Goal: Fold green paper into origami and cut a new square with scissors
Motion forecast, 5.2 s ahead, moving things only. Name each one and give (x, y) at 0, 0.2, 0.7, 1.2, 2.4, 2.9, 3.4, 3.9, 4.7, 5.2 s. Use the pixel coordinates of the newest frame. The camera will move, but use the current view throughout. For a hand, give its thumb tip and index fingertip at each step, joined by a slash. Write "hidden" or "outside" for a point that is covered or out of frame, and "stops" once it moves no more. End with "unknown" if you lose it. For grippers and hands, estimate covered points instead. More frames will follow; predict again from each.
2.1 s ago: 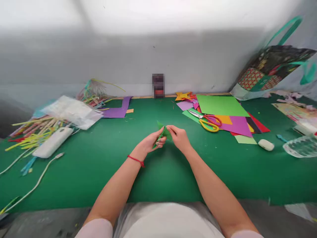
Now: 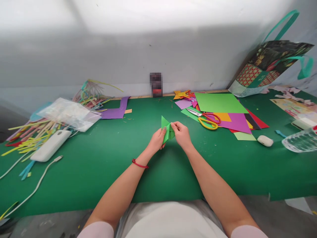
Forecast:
folded green origami paper: (167, 130) (164, 133) (162, 139) (163, 139) (166, 138) (166, 137) (165, 133) stops
left hand: (168, 127)/(167, 135) (165, 125)/(167, 133) (164, 130)/(170, 130) (168, 130)/(171, 127) (169, 129)/(173, 132) (168, 129)/(170, 133) (165, 128)/(171, 130) (164, 128)/(170, 136) (165, 129)/(170, 134) (167, 127)/(171, 137)
right hand: (171, 124)/(171, 129) (169, 124)/(168, 130) (166, 128)/(164, 133) (167, 128)/(163, 131) (167, 127)/(168, 132) (167, 128)/(166, 132) (170, 125)/(167, 129) (169, 126)/(167, 130) (167, 127)/(166, 130) (166, 126)/(165, 129)

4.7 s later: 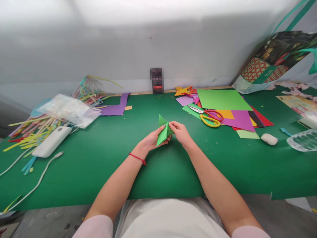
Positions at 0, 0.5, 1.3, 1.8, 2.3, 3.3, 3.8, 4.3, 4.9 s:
folded green origami paper: (164, 132) (165, 131) (166, 130) (166, 131) (168, 134) (169, 127) stops
left hand: (165, 126)/(171, 131) (167, 124)/(171, 134) (168, 124)/(172, 135) (167, 123)/(170, 138) (171, 127)/(172, 143) (172, 130)/(169, 131) (171, 131)/(169, 132) (168, 126)/(165, 129) (170, 127)/(167, 135)
right hand: (167, 124)/(166, 127) (166, 123)/(165, 126) (167, 123)/(165, 126) (170, 123)/(166, 127) (166, 124)/(171, 131) (172, 118)/(178, 128) (170, 118)/(171, 132) (170, 119)/(174, 131) (171, 118)/(176, 132)

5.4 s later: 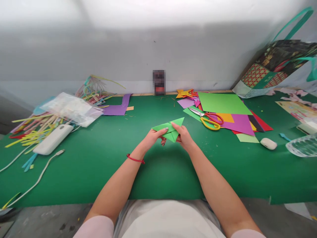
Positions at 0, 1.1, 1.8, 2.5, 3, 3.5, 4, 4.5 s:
folded green origami paper: (170, 130) (170, 125) (169, 125) (166, 124) (165, 124) (165, 124) (172, 133) (171, 129)
left hand: (169, 130)/(166, 136) (173, 132)/(169, 131) (170, 133)/(165, 139) (165, 122)/(163, 129) (166, 121)/(163, 128) (165, 121)/(161, 129) (172, 130)/(168, 136) (170, 125)/(168, 132)
right hand: (170, 123)/(179, 134) (170, 121)/(179, 134) (170, 121)/(176, 136) (171, 120)/(170, 136) (172, 121)/(174, 125) (171, 122)/(173, 129) (172, 126)/(176, 132) (171, 125)/(178, 132)

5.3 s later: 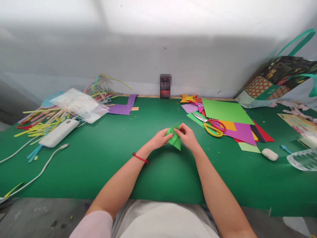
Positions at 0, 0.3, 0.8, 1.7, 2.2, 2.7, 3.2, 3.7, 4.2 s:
folded green origami paper: (175, 138) (174, 137) (172, 128) (170, 128) (169, 128) (170, 129) (173, 136) (173, 130) (173, 131)
left hand: (175, 135)/(173, 136) (175, 135)/(172, 136) (174, 129)/(169, 132) (170, 126)/(167, 132) (168, 124)/(164, 131) (170, 125)/(166, 133) (174, 128)/(170, 135) (176, 129)/(172, 139) (175, 130)/(169, 142)
right hand: (174, 129)/(180, 133) (173, 129)/(180, 133) (172, 129)/(171, 141) (166, 134)/(170, 142) (164, 135)/(165, 140) (164, 137)/(166, 142) (171, 131)/(173, 136) (175, 126)/(180, 134) (175, 126)/(179, 135)

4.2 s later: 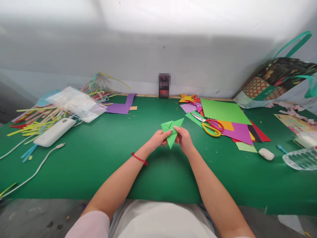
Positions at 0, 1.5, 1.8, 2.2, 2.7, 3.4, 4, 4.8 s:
folded green origami paper: (172, 131) (172, 133) (172, 133) (169, 129) (164, 125) (166, 125) (167, 124) (165, 130)
left hand: (174, 130)/(168, 142) (175, 132)/(173, 131) (175, 133)/(174, 133) (171, 128)/(168, 130) (165, 123)/(160, 120) (169, 128)/(163, 128) (168, 124)/(170, 128) (166, 127)/(165, 132)
right hand: (173, 126)/(177, 135) (174, 124)/(180, 136) (182, 122)/(181, 137) (179, 123)/(175, 136) (166, 132)/(169, 136) (169, 130)/(166, 128) (168, 129)/(169, 130) (166, 134)/(168, 133)

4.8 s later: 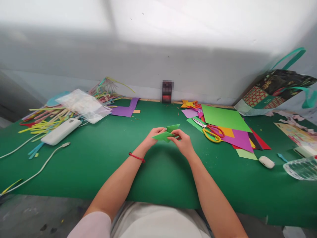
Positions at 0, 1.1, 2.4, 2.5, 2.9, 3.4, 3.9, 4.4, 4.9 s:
folded green origami paper: (167, 134) (169, 134) (164, 136) (164, 136) (165, 131) (168, 130) (166, 130) (170, 131) (171, 128)
left hand: (168, 131)/(167, 135) (169, 134)/(171, 130) (165, 135)/(166, 135) (165, 134)/(166, 134) (169, 132)/(168, 131) (168, 134)/(168, 130) (166, 131)/(165, 128) (169, 132)/(165, 128) (168, 132)/(168, 126)
right hand: (168, 137)/(170, 136) (173, 133)/(176, 133) (165, 138)/(167, 140) (167, 135)/(169, 139) (171, 132)/(170, 136) (173, 131)/(173, 137) (171, 133)/(171, 131) (172, 132)/(174, 134) (175, 130)/(173, 131)

